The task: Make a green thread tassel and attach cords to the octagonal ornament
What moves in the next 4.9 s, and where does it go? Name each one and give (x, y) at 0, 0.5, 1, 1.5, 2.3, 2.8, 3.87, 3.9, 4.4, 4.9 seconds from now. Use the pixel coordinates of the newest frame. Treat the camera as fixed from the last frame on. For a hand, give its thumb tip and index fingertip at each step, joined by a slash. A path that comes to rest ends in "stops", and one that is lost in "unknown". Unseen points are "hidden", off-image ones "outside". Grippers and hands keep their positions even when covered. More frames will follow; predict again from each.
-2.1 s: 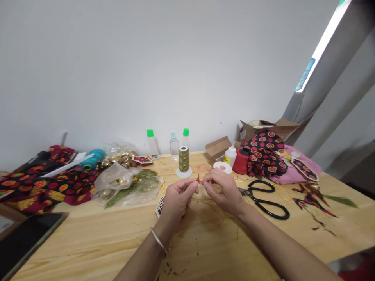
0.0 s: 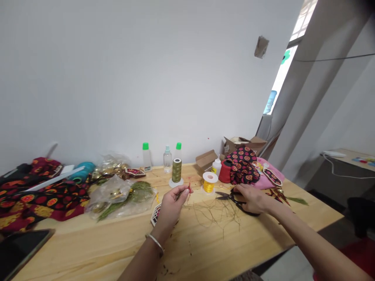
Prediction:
black-handled scissors: (238, 201) (269, 192) (233, 215) (223, 211) (238, 206) (242, 204) stops
small red knotted cord loop: (189, 188) (188, 189) (192, 191) (196, 194) (196, 197) (195, 200) (193, 192) stops
left hand: (190, 190)/(191, 188) (190, 190)/(190, 188) (192, 193)/(193, 191) (194, 196)/(197, 194) unknown
right hand: (244, 204)/(235, 194) (277, 193)/(255, 183) (230, 224)/(223, 211) (223, 213)/(220, 207) (238, 205)/(230, 202) (205, 201)/(198, 198) (194, 192)/(193, 194) (194, 192)/(193, 194) (194, 192)/(192, 193) (196, 195)/(193, 194)

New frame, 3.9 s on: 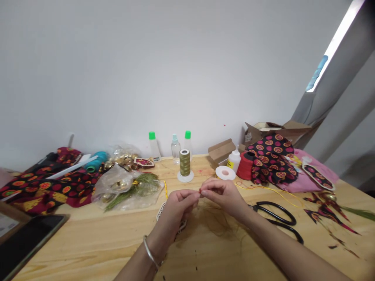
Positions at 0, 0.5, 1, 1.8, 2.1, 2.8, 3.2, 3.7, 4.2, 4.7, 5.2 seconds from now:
left hand: (200, 193)/(194, 207) (199, 192)/(193, 205) (201, 195)/(198, 208) (199, 191)/(198, 199) (198, 190)/(197, 199) (200, 190)/(203, 196) (200, 193)/(193, 202) (199, 192)/(196, 198) (193, 188)/(192, 192) (196, 189)/(195, 193) (197, 188)/(196, 192)

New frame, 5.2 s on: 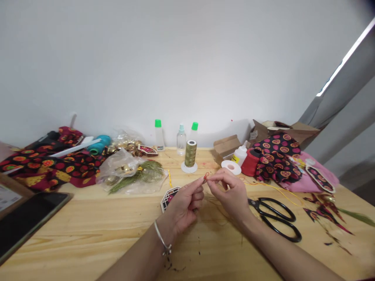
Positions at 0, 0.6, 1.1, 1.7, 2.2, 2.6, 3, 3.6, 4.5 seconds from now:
left hand: (204, 178)/(202, 182) (207, 176)/(203, 186) (207, 176)/(202, 186) (208, 177)/(203, 187) (208, 177)/(203, 189) (208, 176)/(205, 188) (208, 177)/(203, 189) (206, 176)/(203, 188) (209, 179)/(208, 177)

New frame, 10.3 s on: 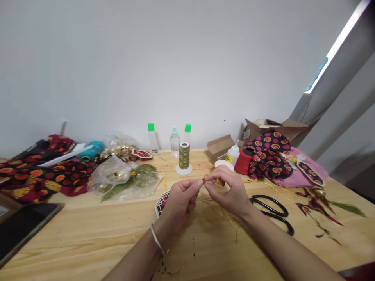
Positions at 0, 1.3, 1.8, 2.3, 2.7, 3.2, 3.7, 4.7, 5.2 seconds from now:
left hand: (202, 181)/(202, 191) (206, 183)/(209, 190) (205, 184)/(198, 202) (205, 185)/(196, 203) (207, 184)/(209, 196) (205, 182)/(205, 198) (203, 181)/(207, 192) (204, 182)/(202, 195) (206, 183)/(203, 198)
right hand: (209, 183)/(206, 182) (208, 182)/(208, 187) (211, 185)/(210, 190) (212, 186)/(210, 190) (212, 183)/(209, 184) (213, 179)/(214, 186) (213, 179)/(212, 181) (209, 180)/(209, 185) (208, 180)/(208, 185)

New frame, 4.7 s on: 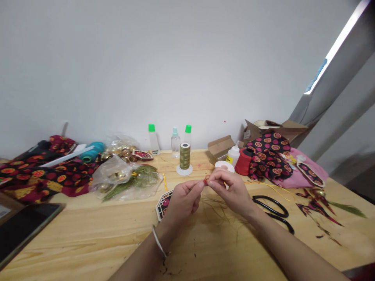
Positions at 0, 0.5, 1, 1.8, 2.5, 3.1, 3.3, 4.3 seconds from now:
right hand: (210, 181)/(210, 186) (209, 181)/(209, 185) (208, 183)/(208, 188) (209, 180)/(211, 188) (210, 177)/(212, 184) (207, 188)/(203, 180) (208, 185)/(204, 186) (208, 192)/(202, 193)

